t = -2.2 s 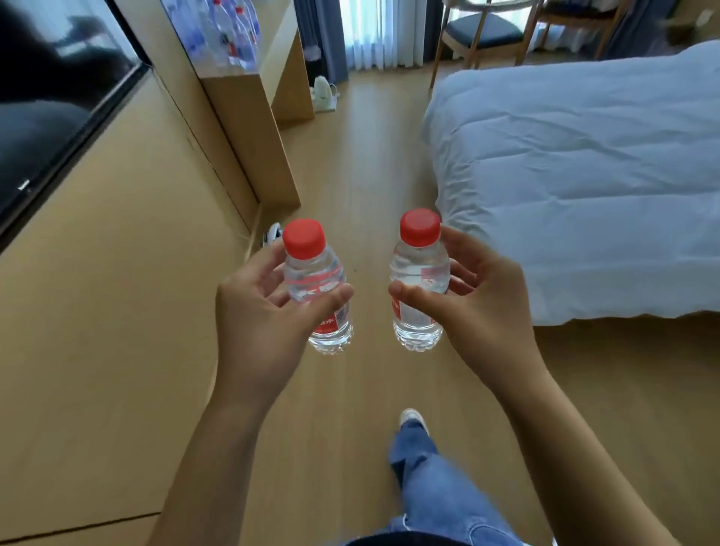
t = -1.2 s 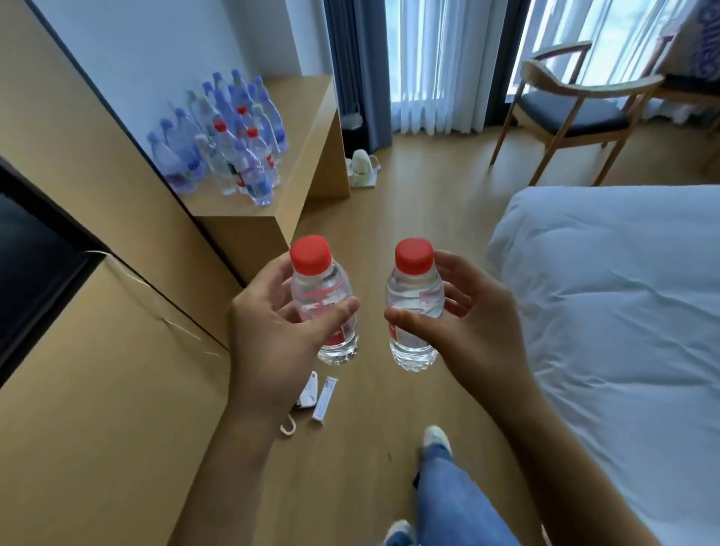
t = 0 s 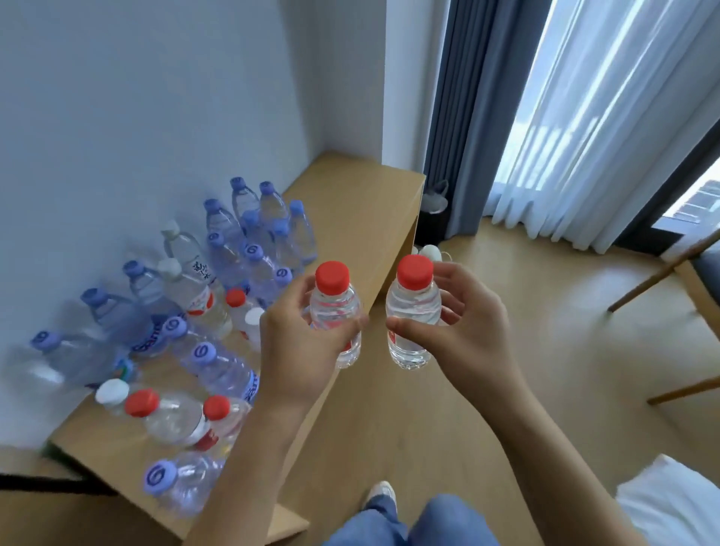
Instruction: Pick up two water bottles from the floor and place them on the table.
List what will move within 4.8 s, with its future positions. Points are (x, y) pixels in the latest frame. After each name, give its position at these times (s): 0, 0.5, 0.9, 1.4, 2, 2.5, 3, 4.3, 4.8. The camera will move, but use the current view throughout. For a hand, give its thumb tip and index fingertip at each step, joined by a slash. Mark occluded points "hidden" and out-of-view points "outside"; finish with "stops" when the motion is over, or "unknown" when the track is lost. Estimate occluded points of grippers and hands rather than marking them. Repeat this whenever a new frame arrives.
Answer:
small red-capped water bottle: (335, 313) (326, 234) (312, 244) (311, 253) (321, 214) hidden hidden hidden hidden
small red-capped water bottle: (413, 312) (359, 204) (332, 210) (329, 227) hidden hidden hidden hidden hidden
left hand: (366, 316)/(341, 281) (346, 236)/(323, 217) (327, 245)/(309, 239) (325, 252)/(305, 244) (295, 228)/(260, 220) outside unknown
right hand: (388, 327)/(411, 272) (347, 217)/(351, 184) (333, 226)/(330, 203) (330, 242)/(321, 220) (290, 216)/(269, 191) outside unknown

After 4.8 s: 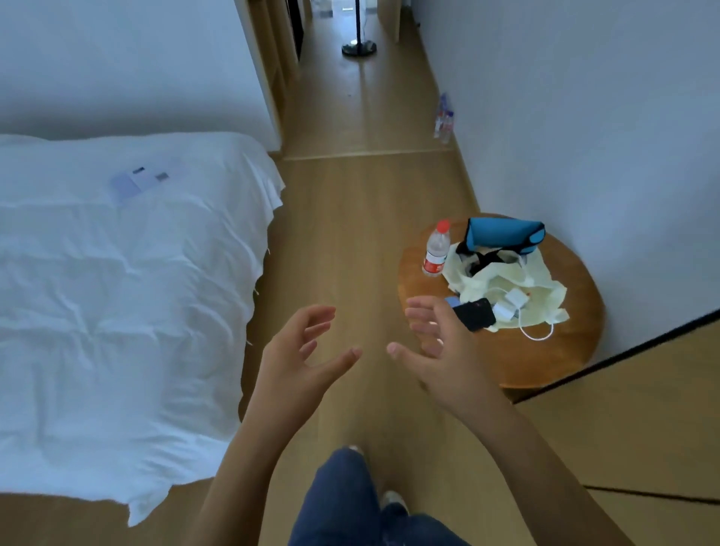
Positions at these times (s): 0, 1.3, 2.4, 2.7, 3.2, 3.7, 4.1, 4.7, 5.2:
small red-capped water bottle: hidden (439, 124) (439, 124) (439, 124) (439, 124) (439, 124) (440, 124) (438, 84) outside
clear bottle with dark blue cap: hidden (448, 127) (448, 127) (448, 127) (448, 127) (448, 127) (450, 126) (443, 95) (456, 7)
left hand: (363, 351)/(341, 310) (374, 5)/outside outside (429, 8)/(430, 7) (433, 47)/(437, 45) (432, 106)/(437, 103) (439, 123)/(443, 122) (438, 82)/(442, 79) outside
right hand: (385, 345)/(403, 302) (396, 4)/outside outside (443, 6)/(454, 6) (442, 49)/(451, 49) (440, 107)/(450, 110) (444, 122)/(455, 120) (437, 88)/(449, 88) outside

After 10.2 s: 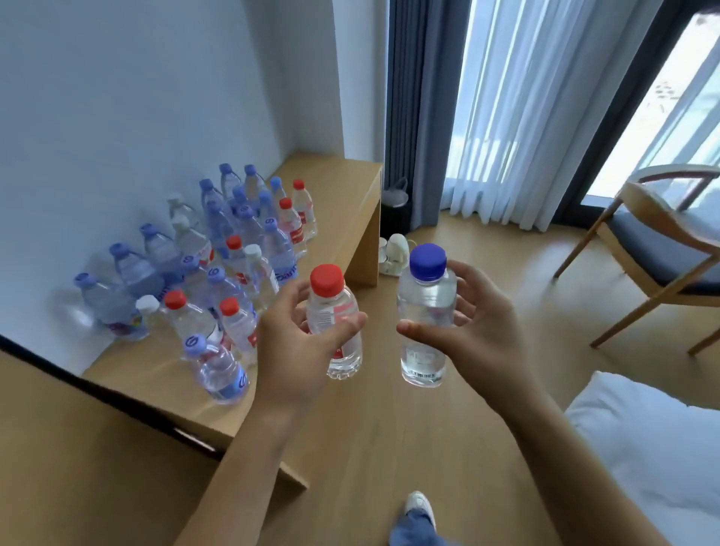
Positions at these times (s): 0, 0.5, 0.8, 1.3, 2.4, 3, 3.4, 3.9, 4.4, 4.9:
small red-capped water bottle: (334, 322) (327, 193) (315, 186) (304, 202) (320, 179) hidden hidden hidden hidden hidden
clear bottle with dark blue cap: (425, 315) (373, 186) (342, 176) (319, 196) (334, 170) hidden hidden hidden hidden hidden
left hand: (363, 317)/(333, 279) (341, 199)/(319, 187) (330, 198)/(310, 183) (316, 212)/(297, 205) (302, 202)/(273, 200) (332, 452)/(288, 528) outside unknown
right hand: (395, 331)/(426, 267) (359, 195)/(369, 159) (331, 186)/(337, 156) (319, 208)/(313, 190) (299, 181)/(275, 162) (301, 441)/(211, 433) outside unknown

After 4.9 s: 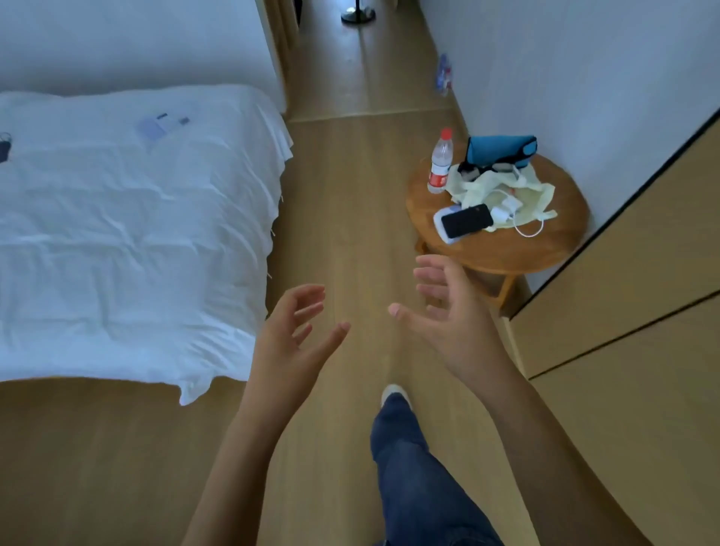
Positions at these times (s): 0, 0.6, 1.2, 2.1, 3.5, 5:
left hand: (348, 322)/(327, 290) (351, 57)/(341, 43) outside outside outside (440, 67)/(446, 65)
right hand: (388, 307)/(413, 258) (369, 55)/(383, 34) outside outside outside (440, 67)/(446, 69)

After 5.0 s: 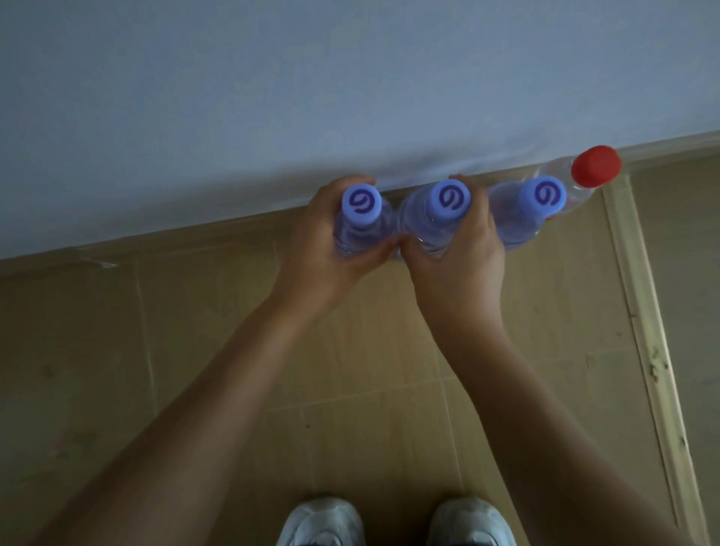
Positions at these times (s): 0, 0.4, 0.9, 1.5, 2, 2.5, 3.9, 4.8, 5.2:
lavender-capped bottle with blue label: (363, 221) (344, 279) hidden hidden hidden hidden hidden hidden hidden
lavender-capped bottle with blue label: (432, 216) (442, 274) hidden hidden hidden hidden hidden hidden hidden
left hand: (391, 240)/(365, 191) (399, 289)/(368, 228) unknown
right hand: (404, 235)/(445, 189) (412, 294)/(455, 248) unknown

